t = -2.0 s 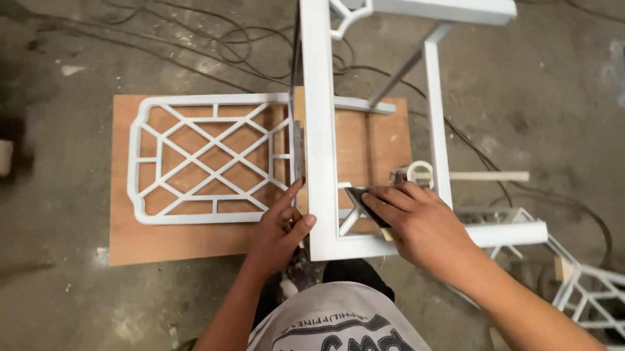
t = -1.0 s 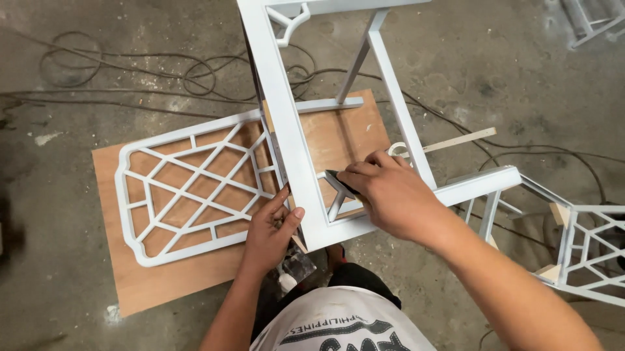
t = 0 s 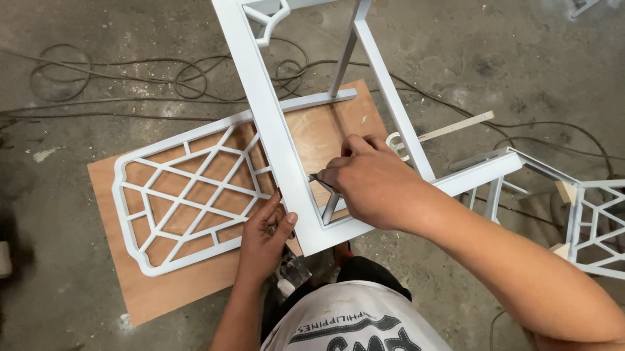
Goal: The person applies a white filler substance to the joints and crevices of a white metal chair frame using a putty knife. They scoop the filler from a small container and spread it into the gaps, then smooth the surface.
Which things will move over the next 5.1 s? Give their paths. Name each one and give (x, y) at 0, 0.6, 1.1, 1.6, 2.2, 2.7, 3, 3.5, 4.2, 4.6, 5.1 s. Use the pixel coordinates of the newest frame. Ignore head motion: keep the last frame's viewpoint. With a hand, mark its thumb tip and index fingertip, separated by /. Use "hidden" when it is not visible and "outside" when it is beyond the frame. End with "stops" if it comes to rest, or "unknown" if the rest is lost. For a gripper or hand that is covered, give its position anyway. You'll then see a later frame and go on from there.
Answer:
dark metal putty knife with wooden grip: (327, 185) (328, 182) (379, 134) (337, 115) (318, 145) (341, 153) (339, 171) (322, 188) (343, 146) (334, 148) (337, 150)
wide scraper caked with white filler: (290, 274) (290, 273) (289, 274) (330, 299) (342, 294) (339, 292) (336, 290) stops
left hand: (290, 214)/(279, 190) (293, 215)/(280, 188) (293, 215)/(280, 194) (304, 236)/(292, 225) (307, 243)/(300, 237) (305, 246)/(298, 234) (306, 247)/(297, 233) (305, 251)/(295, 234) (305, 249)/(295, 231) stops
right hand: (350, 188)/(340, 191) (366, 176)/(342, 192) (391, 133)/(393, 125) (355, 144)/(344, 152) (337, 174)/(330, 177) (366, 136)/(336, 153) (346, 170)/(357, 161) (335, 183)/(353, 176) (339, 142)/(338, 151) (332, 140)/(350, 134) (342, 147)/(353, 141)

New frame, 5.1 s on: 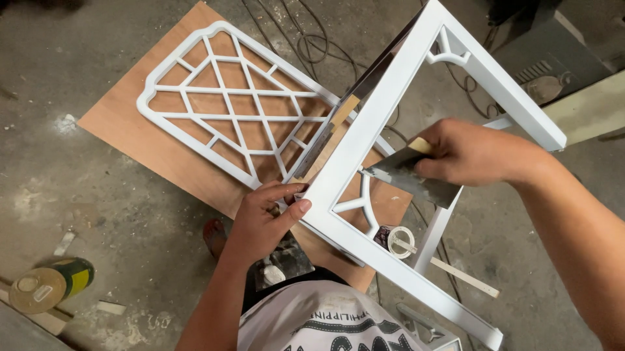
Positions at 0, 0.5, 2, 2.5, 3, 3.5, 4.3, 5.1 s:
dark metal putty knife with wooden grip: (410, 171) (391, 171) (503, 199) (455, 202) (481, 173) (451, 173) (429, 180) (504, 172)
wide scraper caked with white filler: (280, 263) (280, 263) (188, 255) (251, 201) (361, 176) (376, 171) (360, 182) (381, 187)
left hand: (307, 203)/(307, 186) (307, 203)/(309, 188) (143, 218)/(198, 230) (239, 207)/(240, 186) (348, 175)/(350, 181) (375, 170)/(374, 173) (332, 160)/(358, 150) (380, 187)/(380, 175)
right hand: (417, 173)/(430, 177) (415, 182)/(425, 189) (506, 217)/(533, 224) (462, 219)/(452, 193) (483, 212)/(451, 187) (444, 210)/(418, 188) (436, 216)/(428, 204) (499, 208)/(465, 196)

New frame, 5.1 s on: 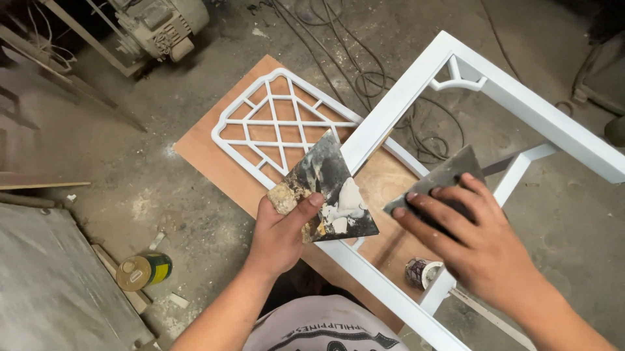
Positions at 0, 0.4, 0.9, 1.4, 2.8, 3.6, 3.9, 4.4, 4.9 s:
dark metal putty knife with wooden grip: (441, 187) (447, 199) (468, 229) (460, 247) (363, 197) (379, 208) (344, 220) (330, 226) (331, 222)
wide scraper caked with white filler: (324, 195) (336, 192) (241, 159) (217, 185) (227, 245) (228, 255) (264, 259) (280, 260) (281, 261)
left hand: (319, 193)/(327, 186) (336, 189)/(315, 218) (240, 167)/(238, 136) (213, 159)/(231, 151) (220, 206)/(239, 218) (223, 217)/(241, 227) (262, 218)/(273, 222) (279, 219)/(287, 216) (280, 219)/(293, 213)
right hand: (440, 223)/(400, 208) (441, 238)/(399, 217) (470, 243)/(460, 224) (467, 264)/(495, 266) (348, 229)/(331, 215) (377, 254)/(345, 228) (366, 242)/(347, 222) (356, 249)/(335, 229) (353, 247)/(332, 224)

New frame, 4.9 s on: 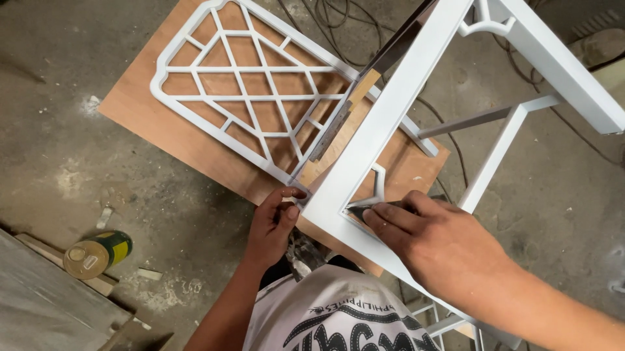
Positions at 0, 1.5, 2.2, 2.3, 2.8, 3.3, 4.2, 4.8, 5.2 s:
dark metal putty knife with wooden grip: (366, 212) (408, 196) (392, 214) (375, 207) (365, 222) (491, 245) outside (592, 337) outside
wide scraper caked with white filler: (303, 254) (301, 256) (301, 256) (301, 255) (287, 248) (254, 250) outside outside outside
left hand: (295, 208)/(302, 195) (296, 210)/(302, 195) (296, 209)/(303, 195) (296, 209)/(303, 194) (281, 201)/(296, 190) (217, 203)/(263, 211) outside/(503, 322) outside outside
right hand: (397, 239)/(368, 214) (397, 240)/(367, 214) (415, 226)/(384, 208) (407, 228)/(377, 211) (395, 243)/(368, 219) (504, 258)/(499, 241) outside (606, 350)/outside outside

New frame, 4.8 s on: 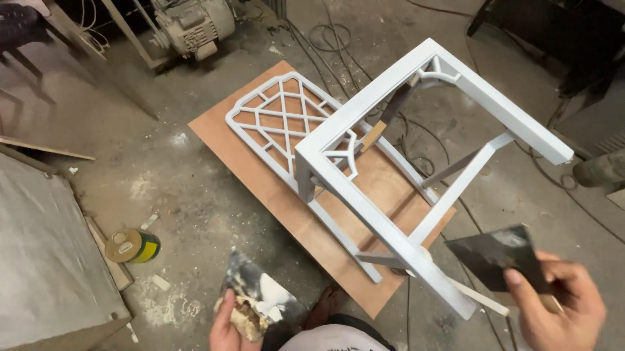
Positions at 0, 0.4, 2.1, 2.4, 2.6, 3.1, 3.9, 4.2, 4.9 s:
dark metal putty knife with wooden grip: (500, 260) (287, 288) (396, 113) (402, 111) (393, 118) (410, 104) (400, 111) (392, 119) (380, 129)
wide scraper caked with white filler: (254, 294) (204, 292) hidden hidden hidden (244, 147) (248, 145) stops
left hand: (235, 287)/(250, 271) (184, 292)/(197, 303) unknown
right hand: (512, 272)/(539, 278) (282, 334)/(256, 313) (394, 127)/(391, 110) (397, 123)/(397, 106) (387, 131)/(386, 119) (416, 120)/(407, 97) (401, 124)/(396, 101) (390, 135)/(385, 118) (374, 145)/(368, 134)

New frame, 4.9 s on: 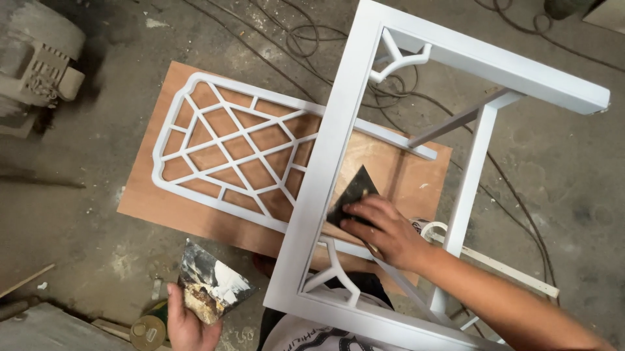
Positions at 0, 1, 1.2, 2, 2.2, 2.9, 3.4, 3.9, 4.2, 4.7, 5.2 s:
dark metal putty knife with wooden grip: (355, 203) (370, 202) (354, 232) (355, 226) (370, 212) (369, 243) (363, 272) (353, 281) (339, 292) (345, 297) (346, 309)
wide scraper caked with white filler: (209, 282) (213, 281) (215, 278) (217, 283) (216, 284) (190, 279) (198, 273) (198, 277) (196, 277) (203, 276) (208, 274)
left hand: (169, 285)/(196, 260) (170, 283)/(202, 258) (172, 280)/(206, 256) (174, 285)/(204, 261) (173, 286)/(203, 261) (148, 275)/(190, 251) (158, 264)/(199, 247) (158, 268)/(194, 248) (156, 268)/(194, 247) (164, 266)/(205, 251) (173, 267)/(210, 250)
right hand: (359, 231)/(344, 222) (375, 228)/(351, 208) (359, 264)/(331, 247) (364, 249)/(350, 233) (378, 239)/(362, 223) (379, 261)/(357, 242) (359, 299)/(331, 275) (349, 311)/(321, 289) (336, 326)/(305, 309) (367, 318)/(352, 305) (323, 299)/(338, 294)

